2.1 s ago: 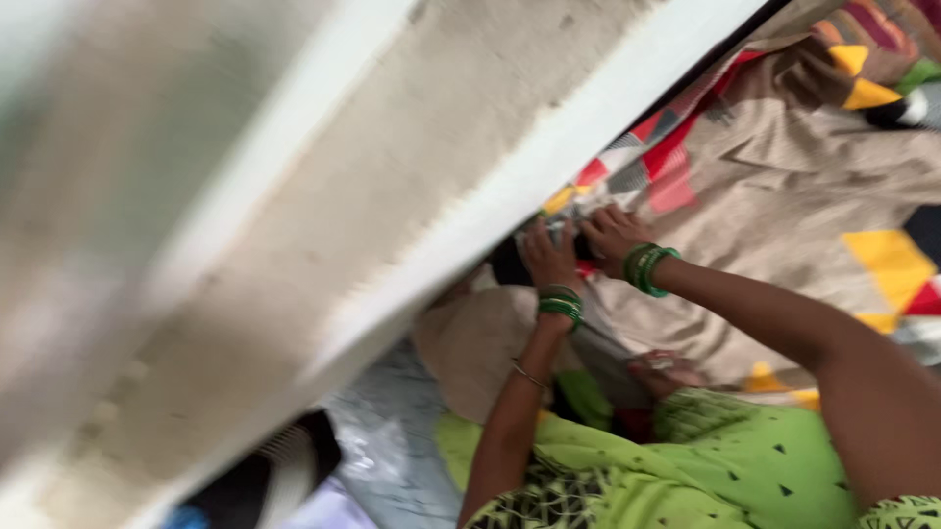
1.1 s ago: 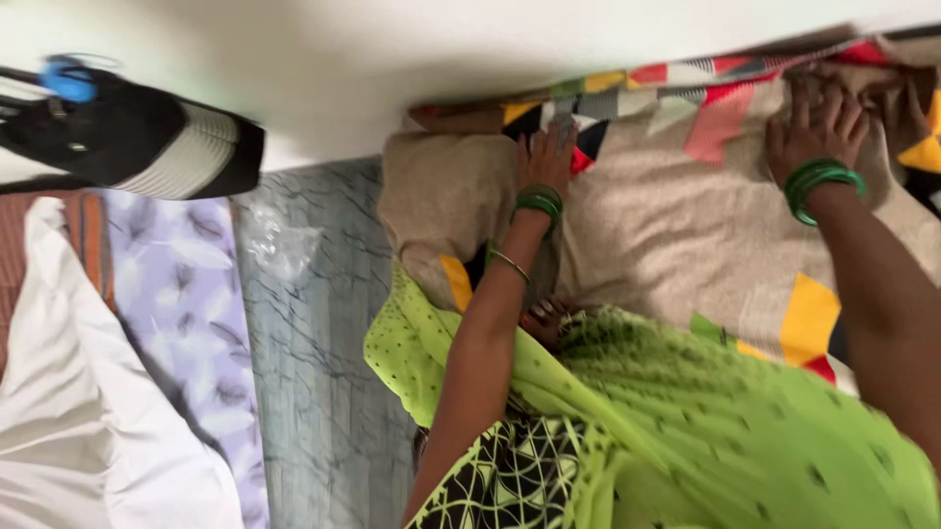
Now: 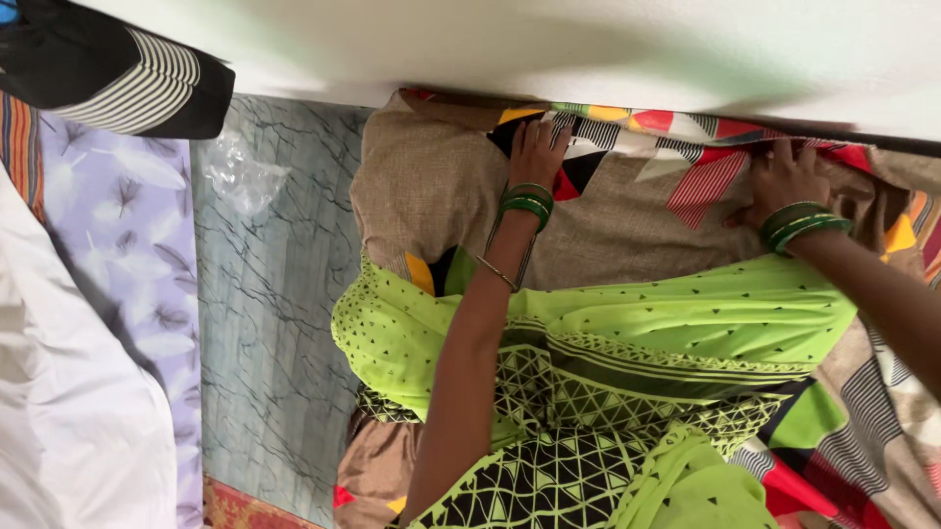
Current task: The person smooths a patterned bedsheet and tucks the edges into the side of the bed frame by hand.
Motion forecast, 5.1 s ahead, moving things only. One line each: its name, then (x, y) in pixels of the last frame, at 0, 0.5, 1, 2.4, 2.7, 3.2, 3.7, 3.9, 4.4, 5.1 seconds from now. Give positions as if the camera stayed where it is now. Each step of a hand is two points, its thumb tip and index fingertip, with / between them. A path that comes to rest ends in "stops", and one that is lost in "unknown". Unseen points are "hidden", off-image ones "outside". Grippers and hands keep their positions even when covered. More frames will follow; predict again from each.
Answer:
beige bedsheet with colorful geometric pattern: (647, 242) (644, 232) (635, 236) (627, 234) (624, 224) (613, 243) (647, 209) (647, 205) (652, 206) (629, 231)
left hand: (554, 149)/(564, 127) (552, 128)/(545, 112) (551, 137)/(538, 123) (529, 115)/(513, 111) (529, 133)/(494, 107) (502, 129)/(468, 116) (459, 144)/(432, 113) (470, 144)/(435, 104) (470, 132)/(426, 98) (528, 132)/(497, 95)
right hand: (731, 217)/(757, 158) (706, 157)/(722, 143) (690, 156)/(695, 144) (714, 134)/(725, 138) (725, 133)/(724, 131) (589, 182)/(594, 128) (525, 220)/(508, 175) (496, 163)/(503, 118) (478, 148)/(478, 114) (659, 185)/(663, 153)

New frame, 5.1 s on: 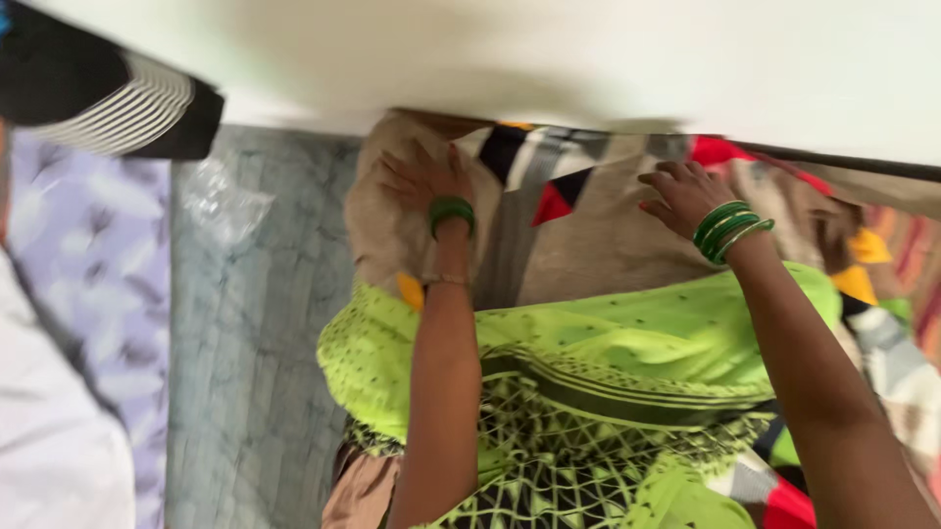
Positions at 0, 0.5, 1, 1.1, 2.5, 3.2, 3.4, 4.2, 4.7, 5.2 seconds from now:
beige bedsheet with colorful geometric pattern: (617, 250) (710, 236) (700, 238) (702, 241) (704, 294) (711, 294) (734, 285) (739, 285) (729, 280) (722, 279)
left hand: (515, 156)/(485, 121) (683, 222)/(655, 151) (673, 222)/(645, 150) (674, 222)/(647, 150) (665, 203)/(645, 164) (740, 177)/(774, 160) (775, 170)/(778, 160) (744, 197)/(739, 186) (714, 182)/(703, 161) (674, 174)/(665, 167)
right hand: (645, 204)/(646, 174) (772, 226)/(791, 215) (765, 224)/(786, 221) (770, 220)/(788, 223) (788, 222)/(798, 220) (868, 207)/(885, 209) (900, 191)/(904, 194) (831, 241)/(884, 212) (869, 216)/(864, 216) (888, 228)/(895, 209)

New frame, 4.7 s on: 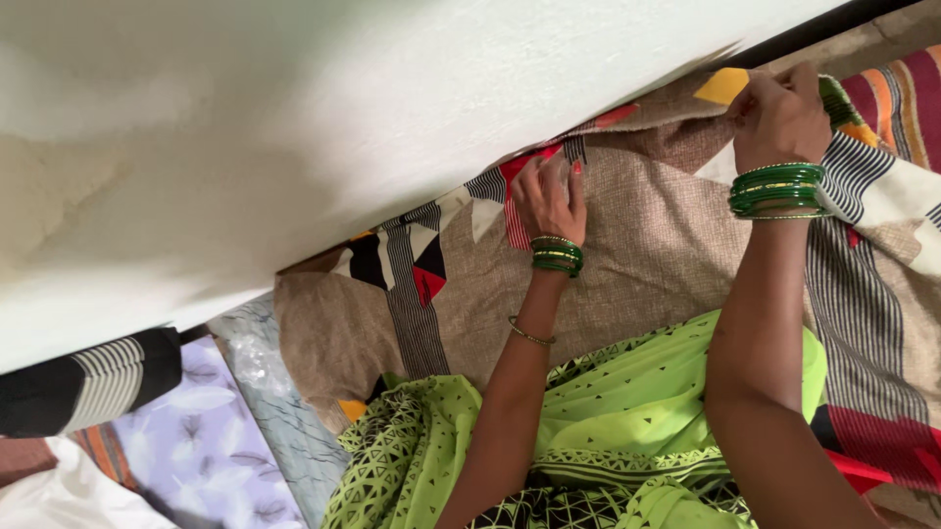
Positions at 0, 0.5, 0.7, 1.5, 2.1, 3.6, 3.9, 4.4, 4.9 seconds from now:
beige bedsheet with colorful geometric pattern: (647, 250) (637, 254) (640, 253) (639, 257) (636, 264) (638, 258) (642, 255) (670, 274) (667, 270)
left hand: (574, 171)/(555, 158) (538, 183)/(528, 180) (538, 177)/(535, 176) (558, 180)/(548, 159) (561, 200)/(553, 194) (580, 197)/(541, 162) (582, 191)/(538, 158) (666, 193)/(647, 143) (651, 181)/(633, 135)
right hand: (750, 114)/(743, 118) (772, 118)/(766, 96) (744, 122)/(754, 74) (748, 134)/(732, 115) (741, 162)/(762, 147) (684, 135)/(694, 112) (737, 108)/(739, 93) (756, 115)/(756, 102) (699, 117)/(702, 102)

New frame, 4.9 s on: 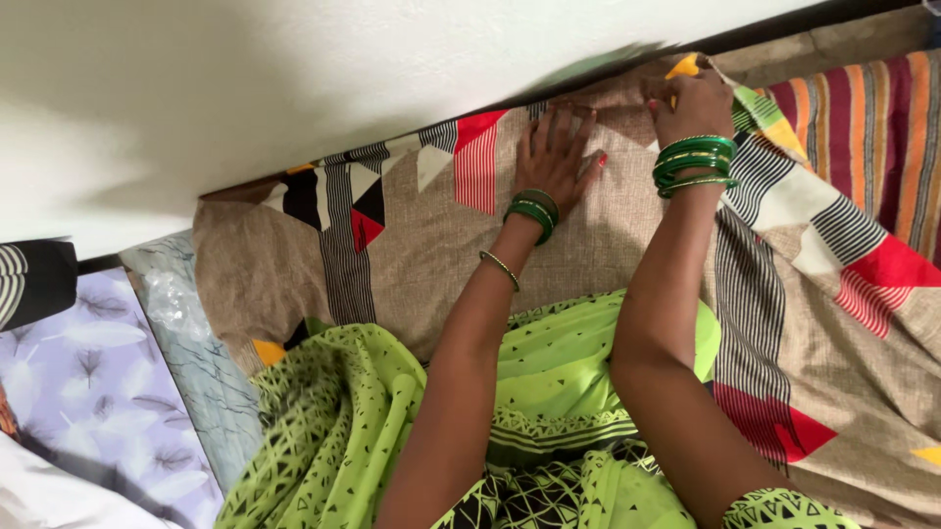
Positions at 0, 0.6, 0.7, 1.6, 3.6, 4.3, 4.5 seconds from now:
beige bedsheet with colorful geometric pattern: (603, 250) (603, 245) (607, 235) (670, 250) (751, 218) (782, 236) (823, 203)
left hand: (601, 162)/(591, 112) (599, 172)/(596, 117) (600, 171)/(612, 123) (610, 167)/(676, 149) (678, 177)/(688, 137) (738, 139)/(756, 84) (742, 96)/(745, 81)
right hand: (653, 106)/(658, 91) (668, 89)/(680, 78) (691, 92)/(710, 84) (748, 210)/(801, 194) unknown

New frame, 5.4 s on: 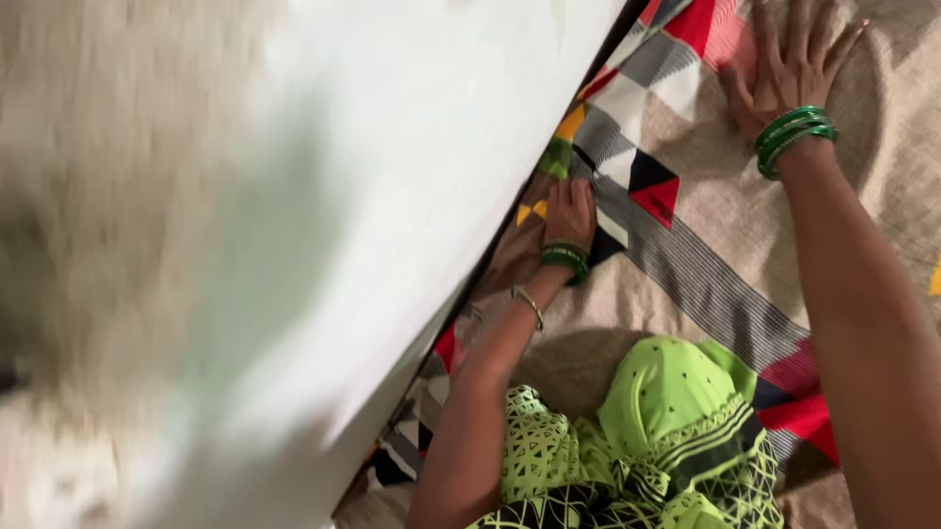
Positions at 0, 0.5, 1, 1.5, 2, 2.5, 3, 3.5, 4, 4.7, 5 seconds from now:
beige bedsheet with colorful geometric pattern: (691, 272) (711, 301) (715, 314) (715, 314) (721, 247) (718, 160) (714, 177) (733, 193) (692, 219) (667, 236) (660, 264)
left hand: (587, 189)/(584, 189) (561, 255)/(543, 220) (589, 283)/(585, 242) (618, 214)/(603, 172) (624, 237)/(605, 195) (629, 247)/(611, 209) (622, 237)/(604, 197) (613, 228)/(596, 185) (550, 216)/(530, 205) (554, 216)/(534, 210) (542, 235)/(508, 233)
right hand: (722, 65)/(757, 4) (697, 231)/(715, 175) (692, 209)/(716, 149) (691, 227)/(713, 169) (677, 96)/(682, 53) (687, 91)/(695, 35) (685, 66)/(695, 15) (677, 54)/(686, 1) outside (656, 41)/(656, 14) (674, 50)/(677, 6)

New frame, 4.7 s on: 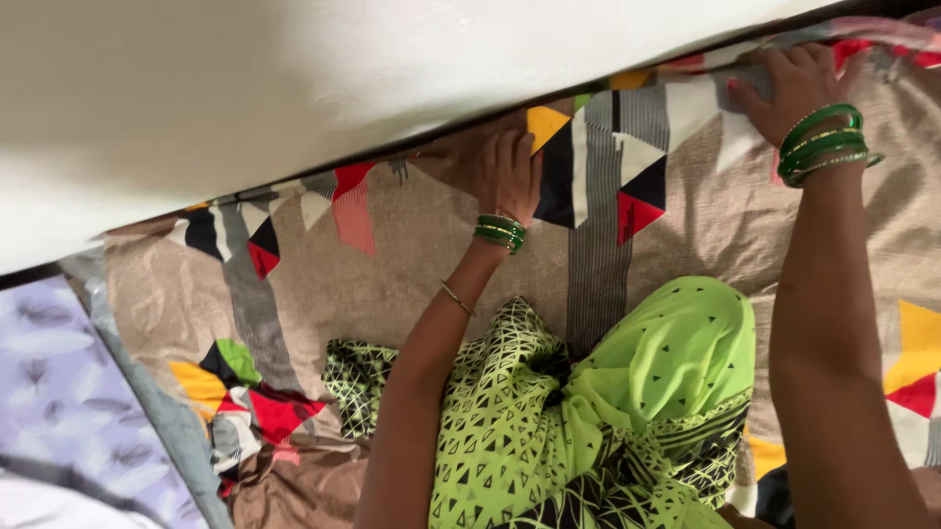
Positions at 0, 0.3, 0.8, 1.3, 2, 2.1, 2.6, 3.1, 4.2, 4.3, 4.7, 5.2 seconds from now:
beige bedsheet with colorful geometric pattern: (617, 250) (589, 265) (582, 268) (577, 270) (574, 260) (573, 260) (541, 273) (509, 279) (476, 275) (475, 276) stops
left hand: (537, 152)/(526, 130) (511, 159)/(486, 129) (467, 164)/(472, 148) (464, 189)/(469, 171) (466, 143)/(460, 120) (465, 142)/(463, 123) (507, 178)/(487, 135) (460, 174)/(434, 145) (395, 154)/(391, 142) (406, 155)/(394, 134) (413, 160)/(374, 150) (512, 182)/(499, 146)
right hand: (746, 88)/(769, 66) (748, 111)/(787, 76) (788, 161)/(806, 91) (778, 157)/(812, 122) (782, 77)/(797, 73) (799, 63)/(812, 59) (580, 156)/(583, 111) (508, 210)/(501, 168) (508, 188)/(507, 144) stops

